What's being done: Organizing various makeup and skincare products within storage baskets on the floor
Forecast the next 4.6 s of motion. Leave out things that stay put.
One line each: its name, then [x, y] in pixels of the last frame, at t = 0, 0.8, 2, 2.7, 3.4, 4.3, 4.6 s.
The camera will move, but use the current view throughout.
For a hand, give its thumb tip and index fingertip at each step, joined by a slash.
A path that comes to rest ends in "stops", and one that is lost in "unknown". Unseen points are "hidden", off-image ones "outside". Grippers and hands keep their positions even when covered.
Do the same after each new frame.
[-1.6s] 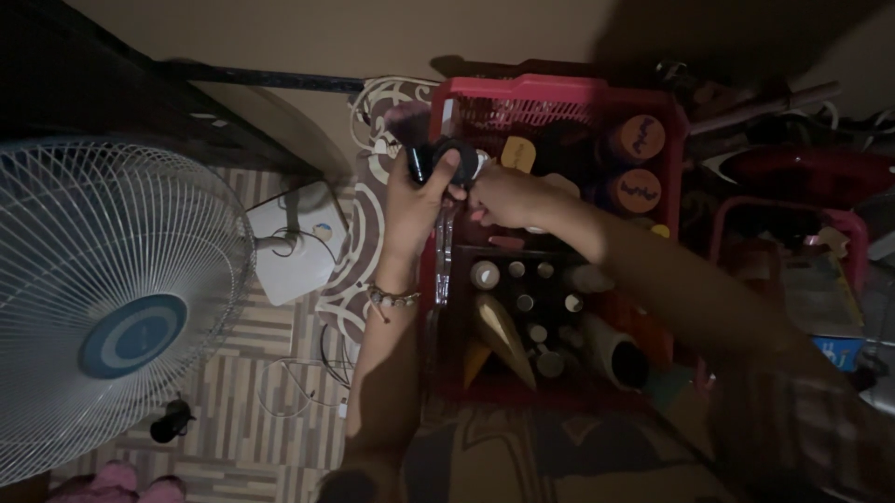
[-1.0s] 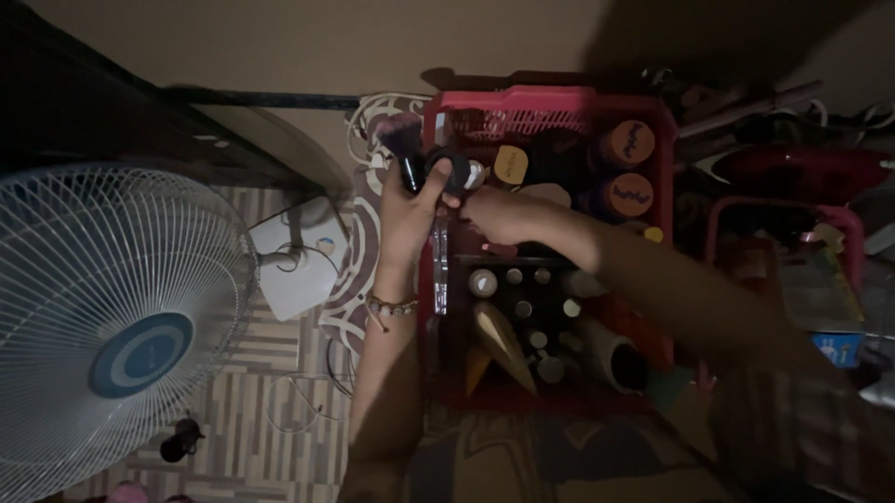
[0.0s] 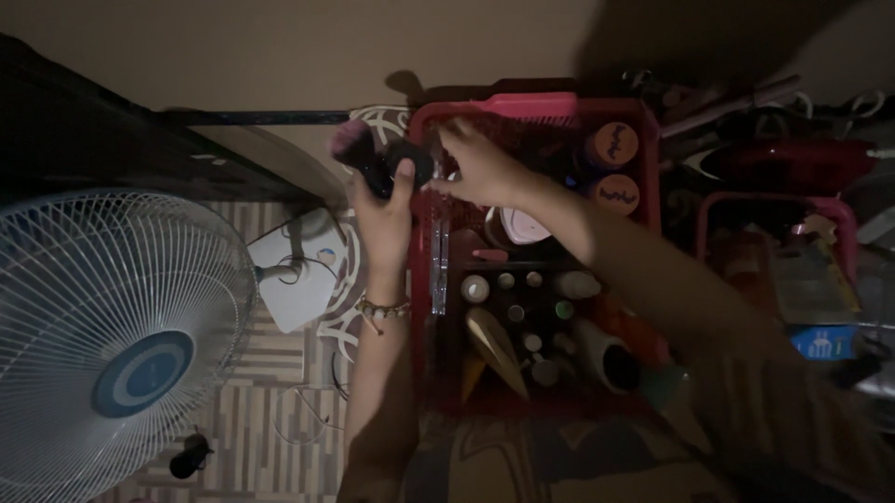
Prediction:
black makeup brush with pink bristles: [364, 158] [381, 152] [389, 152] [382, 156] [421, 139] [455, 127] [504, 142]
round black compact: [408, 165] [427, 168] [432, 165] [426, 170] [451, 158] hidden hidden
small white-capped bottle: [442, 175] [465, 209] stops
bottle with square gold cap: hidden hidden [472, 178] [478, 182] [492, 180] stops
left hand: [405, 163]/[390, 153] [423, 165]/[409, 158] [425, 159]/[419, 156] [419, 161]/[413, 157] [459, 151]/[447, 144] [474, 146]/[478, 148] [474, 160]/[479, 148]
right hand: [434, 189]/[430, 129] [469, 214]/[452, 186] [474, 206]/[452, 185] [487, 211]/[472, 158] [498, 168]/[477, 116] [563, 175]/[540, 144] [536, 190]/[530, 154]

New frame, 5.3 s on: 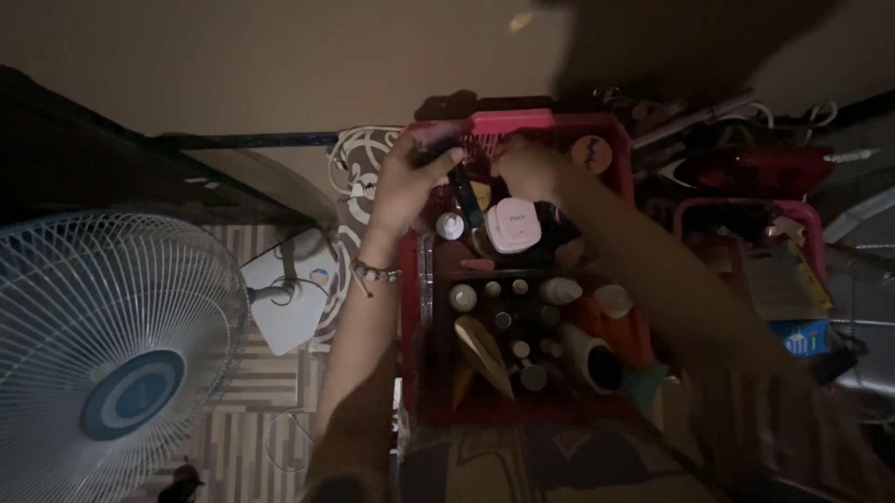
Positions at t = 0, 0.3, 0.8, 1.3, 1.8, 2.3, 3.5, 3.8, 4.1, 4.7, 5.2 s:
black makeup brush with pink bristles: [447, 161] [446, 163] [453, 137] [514, 150] hidden hidden hidden hidden hidden hidden hidden
clear organizer with lipsticks: [643, 119] [643, 119] [643, 119] [643, 119] [643, 119] [643, 119] [645, 126] [659, 129] [665, 125] [713, 139] [673, 204]
long lilac metallic makeup tube: [692, 119] [692, 119] [692, 119] [692, 119] [692, 119] [692, 119] [688, 127] [693, 129] [702, 132] [784, 132] [734, 192]
left hand: [456, 151]/[449, 133] [452, 153]/[445, 136] [478, 154]/[464, 122] [532, 173]/[508, 127] [709, 288]/[711, 234] [665, 297]/[661, 267] [660, 175]/[642, 164] [640, 149]/[642, 113] [624, 125]/[637, 85] [684, 110]/[665, 82] [592, 188]/[566, 168]
right hand: [513, 186]/[495, 172] [538, 170]/[522, 121] [583, 126]/[582, 86] [527, 184]/[532, 131] [690, 224]/[725, 171] [638, 255]/[641, 236] [657, 189]/[646, 111] [655, 188]/[648, 109] [659, 184]/[657, 114] [708, 197]/[714, 109] [678, 264]/[669, 180]

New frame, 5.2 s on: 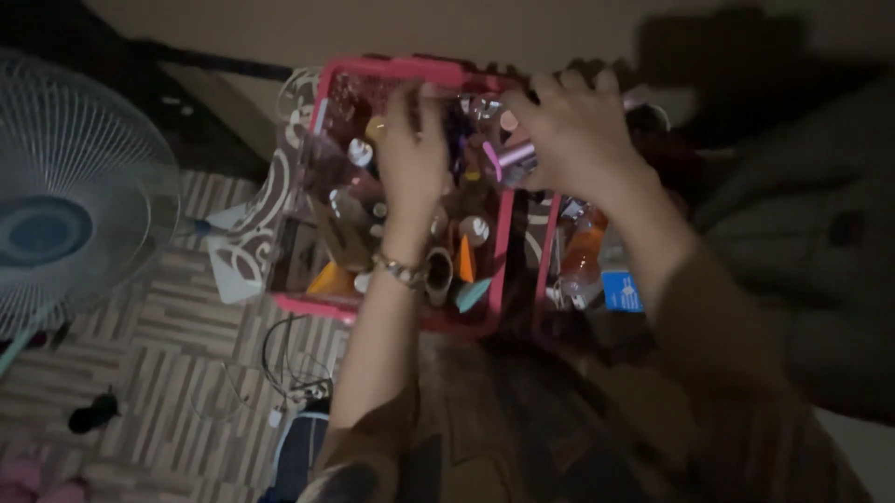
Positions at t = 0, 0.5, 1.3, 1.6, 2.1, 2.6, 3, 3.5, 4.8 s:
large pink basket of toiletries: [401, 193] [401, 193] [401, 193] [401, 193] [401, 193] [428, 219] [432, 220] [422, 216] [419, 227]
clear organizer with lipsticks: [515, 133] [426, 211] [603, 115] [579, 117] [601, 114] [581, 124] [581, 124] [581, 124] hidden
long lilac metallic makeup tube: [566, 130] [505, 164] [641, 112] [605, 117] hidden hidden hidden [570, 167] [570, 167]
left hand: [428, 91]/[422, 82] [359, 207]/[357, 194] [560, 144]/[557, 122] [531, 141]/[530, 126] [388, 116]/[378, 98] [297, 210]/[308, 203] [329, 210]/[330, 206] [316, 206]/[314, 197] [307, 219]/[307, 211]
right hand: [520, 193]/[511, 108] [455, 249]/[424, 160] [598, 164]/[603, 77] [574, 131]/[576, 98] [550, 144]/[567, 97] [530, 205]/[543, 182] [530, 215]/[540, 195] [520, 208]/[530, 189] [520, 213]/[526, 194]

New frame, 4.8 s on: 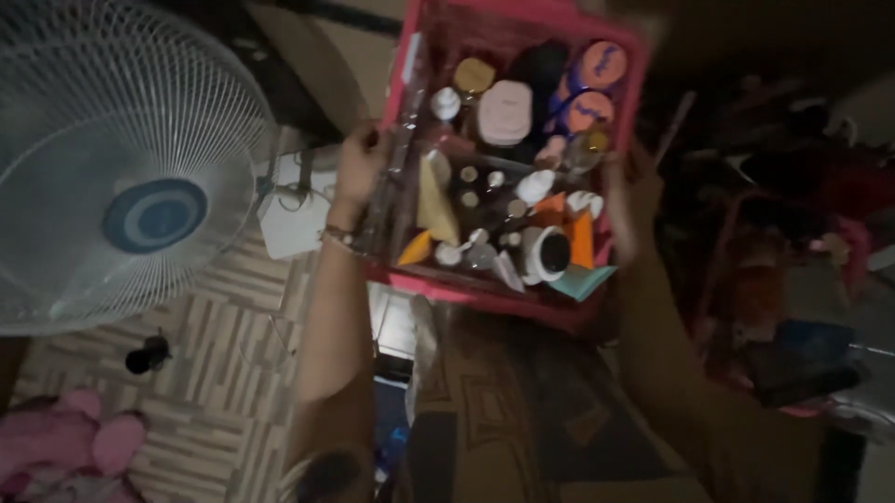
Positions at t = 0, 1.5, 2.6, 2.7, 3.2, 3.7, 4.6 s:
large pink basket of toiletries: [501, 156] [476, 197] stops
reddish mist bottle with clear cap: hidden [348, 193] [348, 193] [348, 193] [348, 193] [348, 193] [321, 155]
left hand: [388, 132]/[388, 126] [228, 322]/[238, 313] [227, 312]/[228, 303] [224, 301]/[228, 293] [270, 241]/[267, 231] [319, 219]/[319, 212] [316, 193]/[321, 190]
right hand: [614, 153]/[623, 132] [289, 308]/[280, 297] [263, 272]/[257, 265] [264, 268]/[258, 263] [298, 226]/[296, 216] [322, 183]/[324, 175] [374, 185]/[379, 186]

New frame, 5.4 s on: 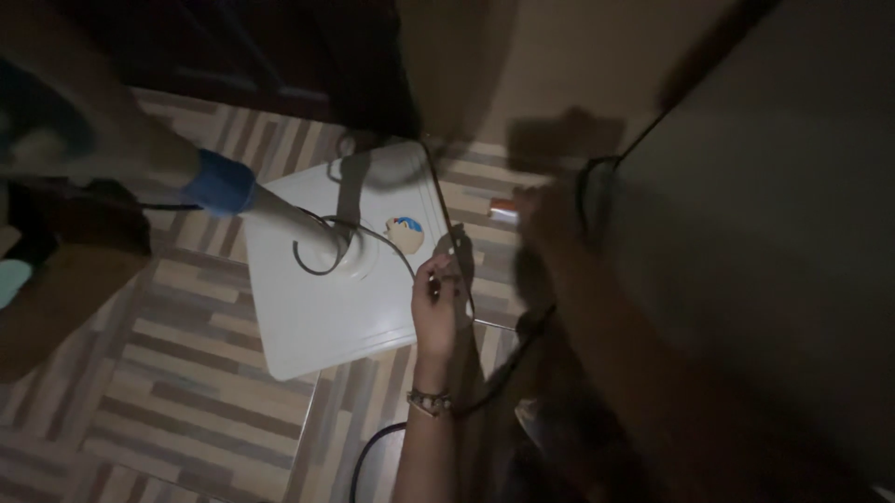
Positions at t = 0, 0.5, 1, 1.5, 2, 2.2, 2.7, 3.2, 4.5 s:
reddish mist bottle with clear cap: [512, 211] [630, 220] hidden hidden hidden hidden hidden hidden hidden
left hand: [449, 270]/[451, 260] [555, 253]/[494, 202] [683, 376]/[651, 334] unknown
right hand: [483, 223]/[496, 236] [525, 194]/[535, 189] [664, 367]/[651, 323] unknown

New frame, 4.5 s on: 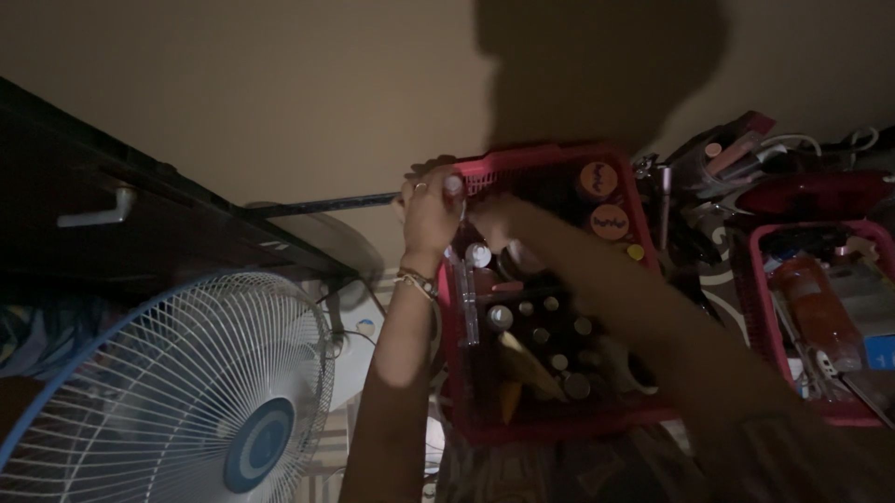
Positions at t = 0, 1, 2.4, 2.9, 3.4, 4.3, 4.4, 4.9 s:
clear organizer with lipsticks: [720, 165] [720, 165] [720, 165] [720, 165] [720, 165] [734, 190] [756, 190] [784, 166]
reddish mist bottle with clear cap: [453, 191] [613, 150] [457, 190] [432, 206] [434, 207] [438, 195] stops
orange mist bottle with clear cap: [815, 310] [815, 310] [588, 206] [467, 206] [463, 201] [468, 188] stops
left hand: [457, 200]/[450, 170] [648, 173]/[641, 128] [468, 199]/[441, 173] [435, 200]/[413, 181] [446, 221]/[425, 193] [689, 273]/[671, 242] [726, 284]/[712, 254] [773, 327]/[774, 289]
right hand: [499, 249]/[476, 223] [669, 171]/[684, 121] [619, 230]/[606, 198] [472, 206]/[453, 191] [457, 224]/[450, 181] [700, 197]/[710, 159] [733, 204]/[742, 173] [718, 314]/[722, 287]

